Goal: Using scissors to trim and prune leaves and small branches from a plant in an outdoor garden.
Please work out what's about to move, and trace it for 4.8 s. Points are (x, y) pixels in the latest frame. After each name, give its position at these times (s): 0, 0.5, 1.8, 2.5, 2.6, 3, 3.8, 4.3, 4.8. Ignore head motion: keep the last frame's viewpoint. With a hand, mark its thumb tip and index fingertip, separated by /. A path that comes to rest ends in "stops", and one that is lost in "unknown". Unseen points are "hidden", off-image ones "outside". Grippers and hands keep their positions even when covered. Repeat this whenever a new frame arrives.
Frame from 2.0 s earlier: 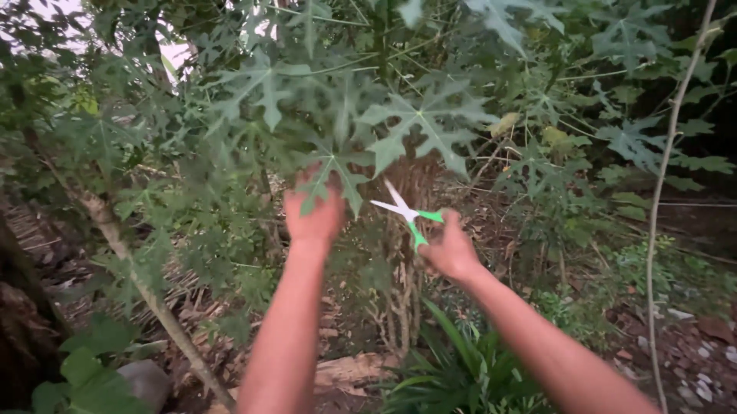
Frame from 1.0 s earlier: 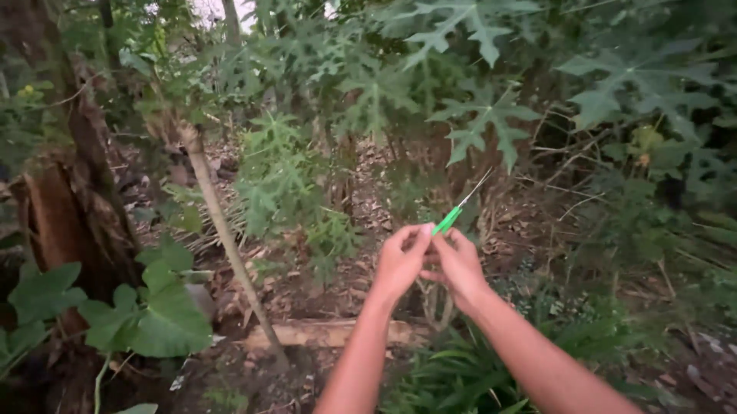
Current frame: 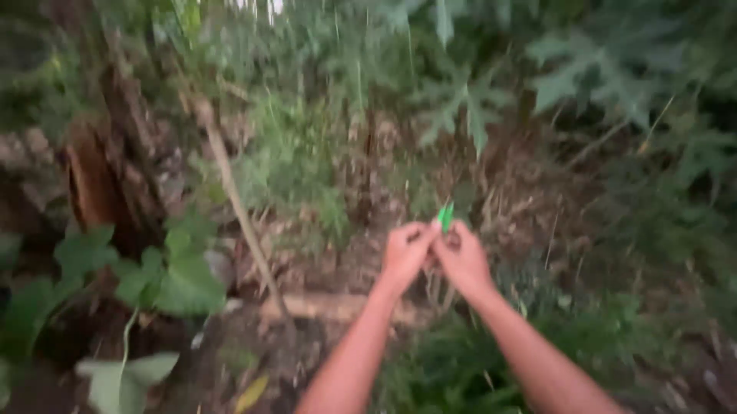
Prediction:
green-handled scissors: (446, 215) (445, 221) (362, 219) (406, 223) (412, 227) (411, 229) (419, 237) (451, 243) (444, 240)
left hand: (434, 226)/(435, 244) (433, 230)/(438, 245) (350, 225)/(356, 238) (391, 225)/(400, 240) (399, 232)/(406, 247) (398, 232)/(405, 247) (387, 216)/(392, 224) (435, 207)/(437, 204) (444, 208)/(451, 184)
right hand: (434, 235)/(438, 235) (432, 240)/(437, 241) (346, 236)/(357, 239) (393, 243)/(404, 244) (401, 248)/(411, 250) (401, 249)/(408, 246) (400, 245)/(407, 256) (439, 252)/(442, 266) (432, 245)/(436, 263)

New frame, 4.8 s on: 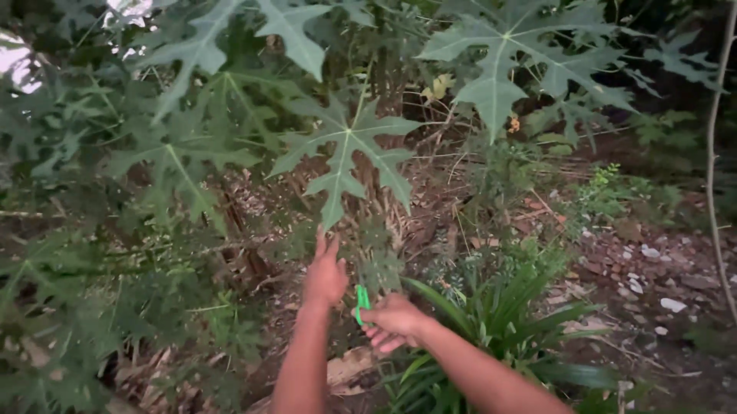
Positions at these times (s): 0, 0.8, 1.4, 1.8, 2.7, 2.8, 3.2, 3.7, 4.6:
green-handled scissors: (362, 298) (358, 287) (355, 305) (353, 297) (380, 255) (389, 248) (444, 218) (564, 242) (605, 197)
left hand: (343, 263)/(336, 234) (346, 270)/(344, 251) (343, 273)/(340, 254) (345, 278)/(342, 259) (358, 252)/(362, 242) (365, 253)/(368, 244) (427, 264)/(422, 245) (531, 301)/(529, 283) (541, 228)/(540, 222)
right hand: (353, 313)/(366, 327) (353, 301)/(359, 318) (350, 319)/(358, 342) (351, 310)/(350, 329) (369, 272)/(362, 283) (377, 262)/(371, 279) (431, 230)/(421, 253) (548, 262)/(529, 281) (593, 216)/(585, 237)

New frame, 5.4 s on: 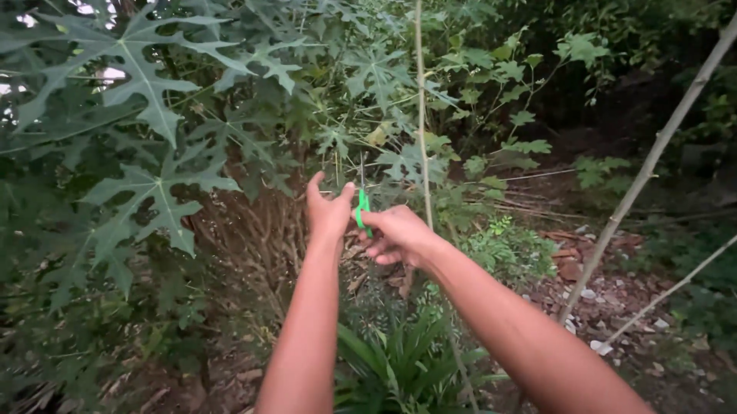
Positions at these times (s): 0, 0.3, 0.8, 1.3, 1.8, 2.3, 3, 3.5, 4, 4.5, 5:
green-handled scissors: (363, 202) (354, 201) (350, 188) (348, 189) (349, 192) (361, 191) (356, 193) (352, 196) stops
left hand: (350, 185)/(323, 173) (333, 185)/(329, 184) (315, 185)/(311, 181) (307, 188)/(303, 183) (308, 194)/(306, 192) (343, 191)/(344, 182) (357, 177)/(354, 167) (333, 183)/(332, 173) (318, 187)/(318, 180) (316, 190)/(316, 184) (324, 197)/(322, 191)
right hand: (358, 213)/(360, 232) (349, 210)/(359, 231) (345, 194)/(361, 218) (347, 195)/(352, 212) (348, 201)/(354, 218) (355, 201)/(367, 219) (352, 204)/(364, 222) (355, 203)/(355, 215) (361, 204)/(354, 209) (375, 201)/(359, 212) (375, 192)/(358, 213)

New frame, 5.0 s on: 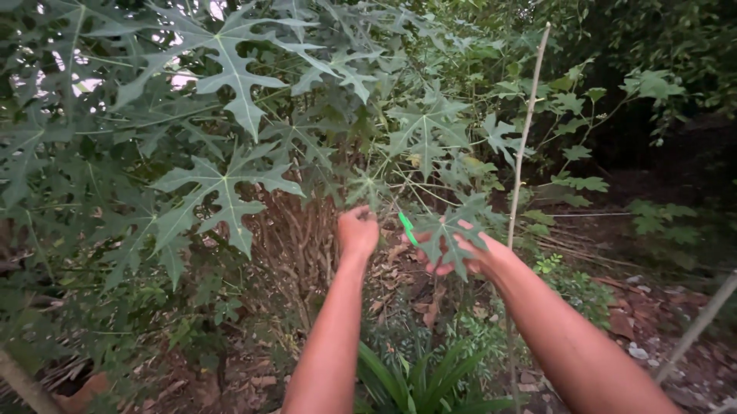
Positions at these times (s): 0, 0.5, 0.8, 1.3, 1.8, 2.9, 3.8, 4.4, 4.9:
left hand: (371, 214)/(369, 208) (374, 218)/(374, 209) (378, 216)/(379, 215) (376, 222)/(375, 225) (392, 203)/(376, 193) (392, 180)/(390, 173) (391, 190)/(386, 188) (381, 193)/(380, 191) (375, 200)/(376, 189)
right hand: (431, 218)/(408, 238) (414, 243)/(408, 250) (409, 242)/(403, 249) (412, 231)/(417, 246) (414, 234)/(421, 251) (413, 227)/(416, 245) (413, 224)/(414, 247) (405, 229)/(408, 253) (404, 234)/(406, 253)

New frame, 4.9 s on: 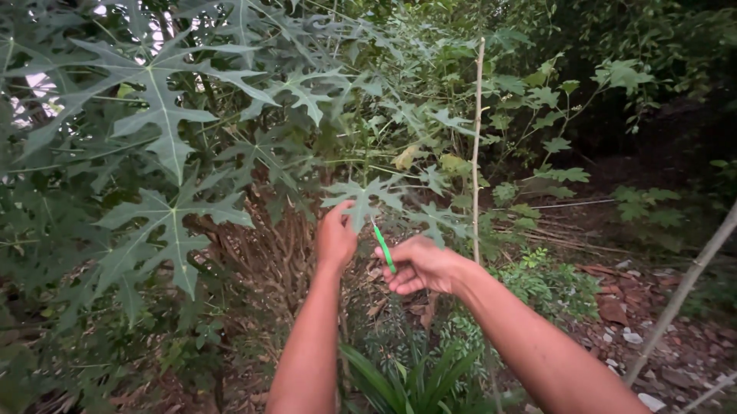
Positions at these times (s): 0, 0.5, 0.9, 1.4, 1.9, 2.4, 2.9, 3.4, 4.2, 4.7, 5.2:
green-handled scissors: (380, 238) (381, 231) (384, 231) (382, 230) (388, 224) (387, 228) (389, 223) (393, 222) (396, 216) (395, 216) (397, 200)
left hand: (351, 215)/(352, 204) (358, 207)/(353, 207) (366, 209)/(362, 209) (363, 208)/(358, 208) (372, 213)/(367, 211) (372, 210)/(367, 209) (371, 208)/(366, 207) (378, 211)/(371, 209) (373, 212)/(370, 211) (362, 214)/(358, 202) (390, 280)/(388, 272)
right hand: (379, 249)/(384, 268) (378, 243)/(381, 265) (380, 244)/(383, 265) (380, 243)/(380, 263) (388, 230)/(384, 254) (384, 242)/(385, 264) (384, 240)/(385, 258) (388, 239)/(390, 257) (393, 223)/(387, 243) (390, 229)/(387, 250) (388, 216)/(386, 234)

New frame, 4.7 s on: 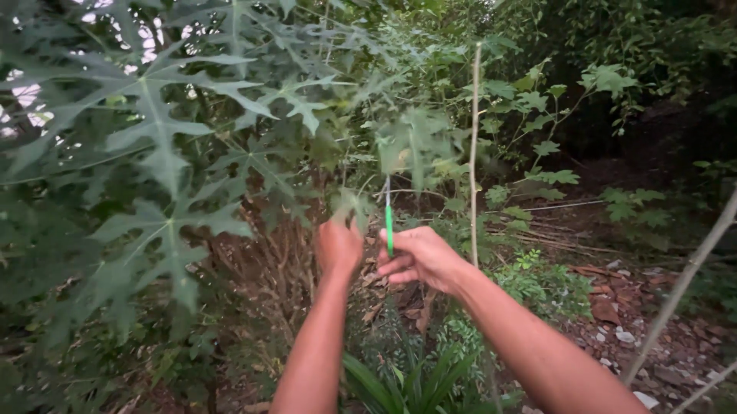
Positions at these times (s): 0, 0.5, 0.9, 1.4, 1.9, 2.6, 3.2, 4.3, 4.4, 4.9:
green-handled scissors: (389, 219) (390, 203) (422, 178) (485, 181) (458, 184) (442, 201) (463, 193) (476, 187) stops
tall thin bare stem: (474, 246) (474, 246) (471, 259) (465, 249) (465, 235) (469, 246) (485, 236) (505, 223) (506, 220) (510, 220)
left hand: (356, 217)/(352, 206) (386, 283)/(383, 274) (470, 262)/(480, 269) (473, 266)/(485, 276) (459, 270)/(470, 268) (457, 286)/(460, 278) (467, 281)/(467, 271) (476, 285)/(482, 292) (479, 283)/(484, 290) (483, 283)/(483, 284)
right hand: (384, 232)/(382, 253) (382, 219)/(380, 236) (406, 200)/(416, 220) (459, 201)/(456, 197) (436, 210)/(452, 206) (424, 228)/(443, 221) (446, 217)/(465, 209) (460, 210)/(481, 202) (458, 211)/(479, 202) (459, 211)/(489, 202)

